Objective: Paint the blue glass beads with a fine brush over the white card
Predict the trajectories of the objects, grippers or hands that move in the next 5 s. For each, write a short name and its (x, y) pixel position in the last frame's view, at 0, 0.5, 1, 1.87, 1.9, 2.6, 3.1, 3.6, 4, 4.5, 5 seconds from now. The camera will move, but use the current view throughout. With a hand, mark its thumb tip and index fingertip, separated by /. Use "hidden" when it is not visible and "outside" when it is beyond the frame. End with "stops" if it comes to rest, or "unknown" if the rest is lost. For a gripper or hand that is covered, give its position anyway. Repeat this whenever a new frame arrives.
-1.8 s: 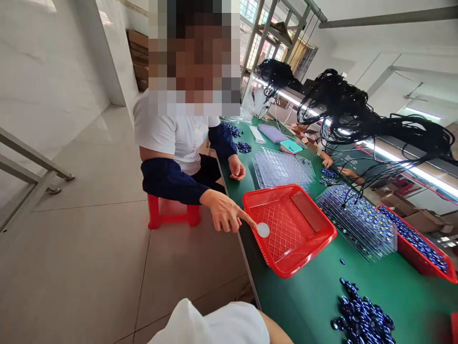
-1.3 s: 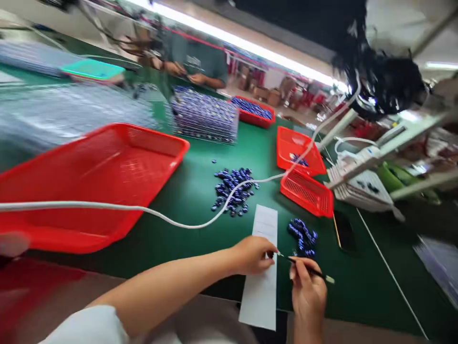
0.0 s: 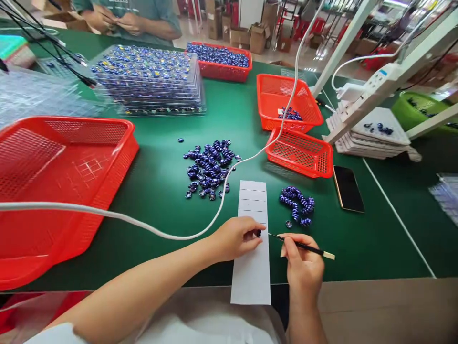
black tweezers with cream end: (303, 246) (299, 246) (297, 247) (298, 247) (298, 248) (295, 248) (298, 252) (293, 250) (296, 251) (322, 257) (338, 264)
left hand: (259, 241)/(266, 232) (259, 241)/(265, 231) (259, 240)/(266, 231) (260, 239)/(265, 232) (260, 239)/(265, 232) (260, 239)/(266, 232) (259, 238)/(265, 230) (259, 239)/(265, 231) (260, 241)/(265, 231) (210, 193)/(212, 174) (288, 228)/(288, 227)
right hand: (286, 238)/(288, 238) (281, 240)/(282, 239) (279, 238)/(280, 239) (279, 239)/(280, 240) (280, 239)/(280, 240) (278, 242)/(278, 241) (281, 244)/(282, 241) (276, 242)/(275, 242) (278, 242)/(279, 238) (307, 245)/(307, 244) (328, 249)/(327, 251)

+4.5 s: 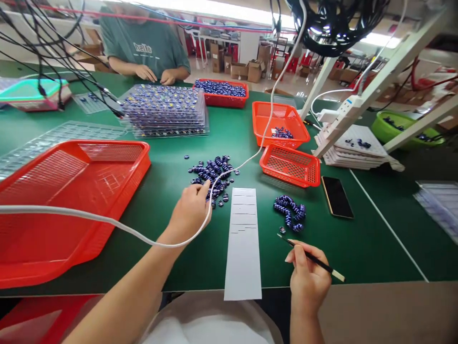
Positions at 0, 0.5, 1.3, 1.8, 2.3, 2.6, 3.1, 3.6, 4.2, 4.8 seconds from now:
black tweezers with cream end: (312, 257) (327, 263) (273, 228) (272, 230) (273, 229) (271, 228) (271, 229) (286, 242) (294, 248) (288, 248)
blue glass bead: (282, 230) hidden hidden hidden hidden hidden hidden hidden (254, 238) (252, 239)
left hand: (212, 201)/(214, 184) (283, 234)/(284, 233) (231, 237)/(241, 233) (233, 238)/(240, 235) (233, 238)/(239, 236) (233, 238)/(240, 236) (233, 238)/(240, 235) (234, 235)/(242, 231) (260, 247)/(261, 236) (261, 246)/(260, 236)
right hand: (298, 246)/(299, 246) (317, 249)/(317, 252) (258, 226)/(262, 228) (257, 226)/(262, 228) (258, 225)/(263, 228) (255, 225)/(261, 228) (256, 226)/(261, 228) (272, 235)/(275, 237) (281, 241)/(284, 243) (273, 241)/(275, 244)

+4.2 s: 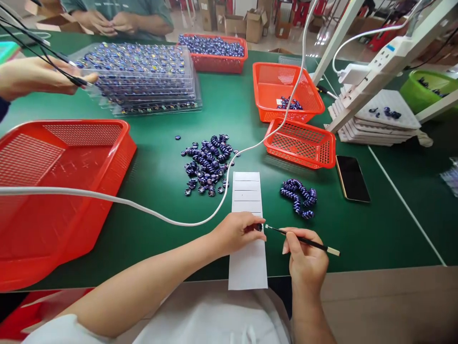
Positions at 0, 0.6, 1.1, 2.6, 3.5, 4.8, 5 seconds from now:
black tweezers with cream end: (305, 240) (299, 241) (298, 241) (299, 247) (329, 251) (296, 233) (277, 222)
left hand: (266, 237)/(266, 224) (267, 237)/(266, 225) (266, 238)/(266, 225) (262, 234)/(265, 226) (215, 191)/(215, 173) (230, 221)/(242, 218) (228, 224)/(242, 221)
right hand: (290, 232)/(293, 233) (281, 232)/(283, 234) (281, 233)/(280, 234) (277, 237)/(277, 235) (313, 240)/(315, 240) (280, 230)/(281, 227) (261, 220)/(265, 220)

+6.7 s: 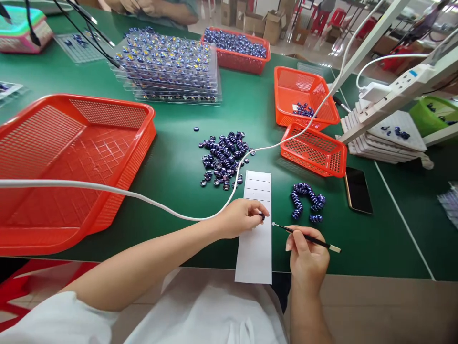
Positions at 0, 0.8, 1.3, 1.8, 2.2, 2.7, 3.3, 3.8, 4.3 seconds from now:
black tweezers with cream end: (308, 237) (302, 238) (299, 238) (297, 237) (296, 243) (298, 243) (298, 242) (297, 241) (327, 251)
left hand: (259, 221)/(268, 219) (263, 227)/(271, 220) (262, 227)/(271, 220) (261, 228)/(270, 222) (260, 227)/(270, 222) (260, 227)/(270, 222) (260, 228)/(270, 223) (261, 230)/(271, 223) (233, 188)/(237, 167)
right hand: (296, 231)/(299, 231) (285, 230)/(286, 230) (283, 229)/(283, 229) (282, 230)/(282, 229) (279, 236)/(280, 232) (283, 235)/(284, 233) (282, 234)/(282, 233) (282, 232)/(282, 230) (313, 240)/(314, 240)

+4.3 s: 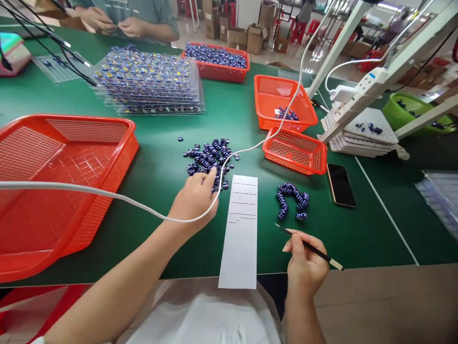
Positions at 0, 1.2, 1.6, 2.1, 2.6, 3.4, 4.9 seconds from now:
black tweezers with cream end: (310, 247) (279, 230) (272, 230) (272, 238) (283, 236) (280, 234) (295, 239)
white lined card: (241, 230) (241, 230) (241, 230) (241, 230) (254, 243) stops
left hand: (216, 193)/(220, 172) (228, 222)/(237, 221) (233, 233)/(239, 233) (230, 224)/(235, 224) (239, 229)/(242, 230) (236, 235)/(242, 239) (247, 231)/(252, 228)
right hand: (297, 237)/(298, 238) (265, 225)/(266, 225) (258, 227)/(259, 225) (261, 236)/(260, 235) (271, 233)/(271, 232) (267, 231)/(268, 231) (283, 234)/(288, 234)

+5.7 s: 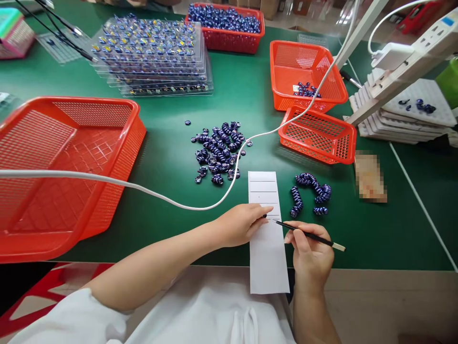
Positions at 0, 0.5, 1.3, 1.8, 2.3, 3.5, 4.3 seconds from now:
black tweezers with cream end: (311, 235) (306, 241) (314, 236) (308, 238) (306, 239) (296, 251) (301, 240)
left hand: (265, 220)/(275, 210) (264, 228)/(276, 218) (269, 227)/(271, 219) stops
right hand: (296, 230)/(301, 229) (294, 240)/(300, 236) (300, 230)/(305, 230) (292, 232)/(296, 231) (289, 232)/(293, 231) (283, 244)/(278, 240) (286, 236)/(288, 229)

